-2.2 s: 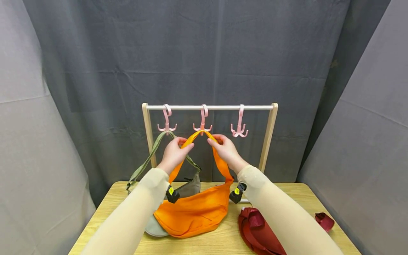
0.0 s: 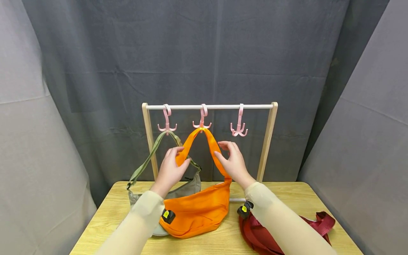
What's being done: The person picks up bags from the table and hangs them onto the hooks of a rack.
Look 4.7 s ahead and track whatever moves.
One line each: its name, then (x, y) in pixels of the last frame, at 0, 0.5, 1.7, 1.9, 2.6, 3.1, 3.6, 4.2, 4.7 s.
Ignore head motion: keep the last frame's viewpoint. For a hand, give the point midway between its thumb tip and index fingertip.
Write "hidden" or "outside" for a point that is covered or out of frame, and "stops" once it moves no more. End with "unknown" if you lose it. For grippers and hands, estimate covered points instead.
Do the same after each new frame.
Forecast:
left hand: (194, 153) (194, 160) (196, 180) (197, 184) (202, 196) (203, 203) (204, 208) (206, 214) (210, 217)
right hand: (222, 148) (223, 157) (230, 175) (231, 178) (236, 192) (237, 201) (239, 208) (239, 215) (252, 212)

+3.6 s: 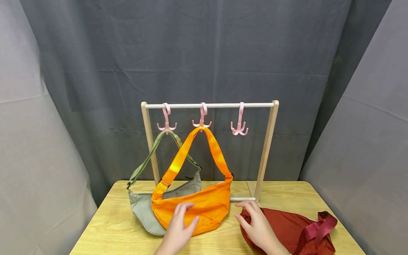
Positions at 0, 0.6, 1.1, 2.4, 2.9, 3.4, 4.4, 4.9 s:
left hand: (204, 207) (206, 214) (210, 217) (219, 230) (219, 233) (220, 234) (221, 235) (224, 232)
right hand: (240, 208) (240, 214) (252, 212) (258, 232) (261, 240) (261, 239) (256, 233) (254, 232)

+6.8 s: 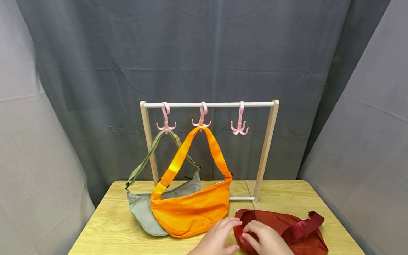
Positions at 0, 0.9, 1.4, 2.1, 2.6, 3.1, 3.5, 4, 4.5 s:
dark red shoulder bag: (282, 233) (280, 233) (281, 234) (281, 235) (285, 234) (286, 234) (290, 233) (266, 241) (267, 240)
left hand: (245, 231) (248, 233) (247, 231) (243, 225) (241, 224) (238, 223) (236, 221) (234, 220) (232, 218)
right hand: (248, 234) (246, 236) (247, 233) (251, 233) (253, 228) (257, 226) (258, 224) (257, 221) (259, 216)

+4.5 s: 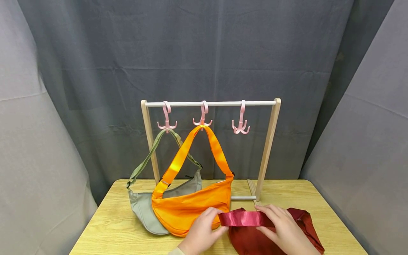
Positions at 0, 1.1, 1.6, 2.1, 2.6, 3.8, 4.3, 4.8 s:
dark red shoulder bag: (268, 240) (269, 236) (267, 236) (265, 237) (263, 237) (255, 239) (250, 240) (247, 241)
left hand: (233, 217) (224, 209) (224, 204) (223, 197) (223, 195) (222, 188) (220, 186) (220, 184)
right hand: (260, 216) (261, 207) (261, 202) (261, 197) (264, 194) (265, 185) (262, 182) (263, 179)

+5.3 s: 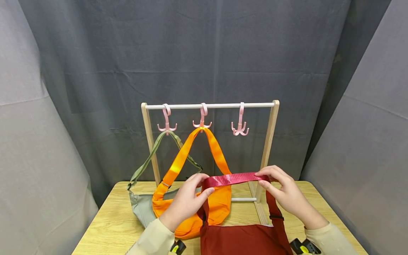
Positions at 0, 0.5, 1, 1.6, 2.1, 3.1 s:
dark red shoulder bag: (245, 242) (241, 242) (241, 241) (237, 241) (237, 241) (233, 236)
left hand: (219, 183) (218, 181) (219, 177) (220, 174) (219, 173) (218, 164)
right hand: (261, 177) (261, 175) (263, 171) (262, 166) (262, 166) (260, 152)

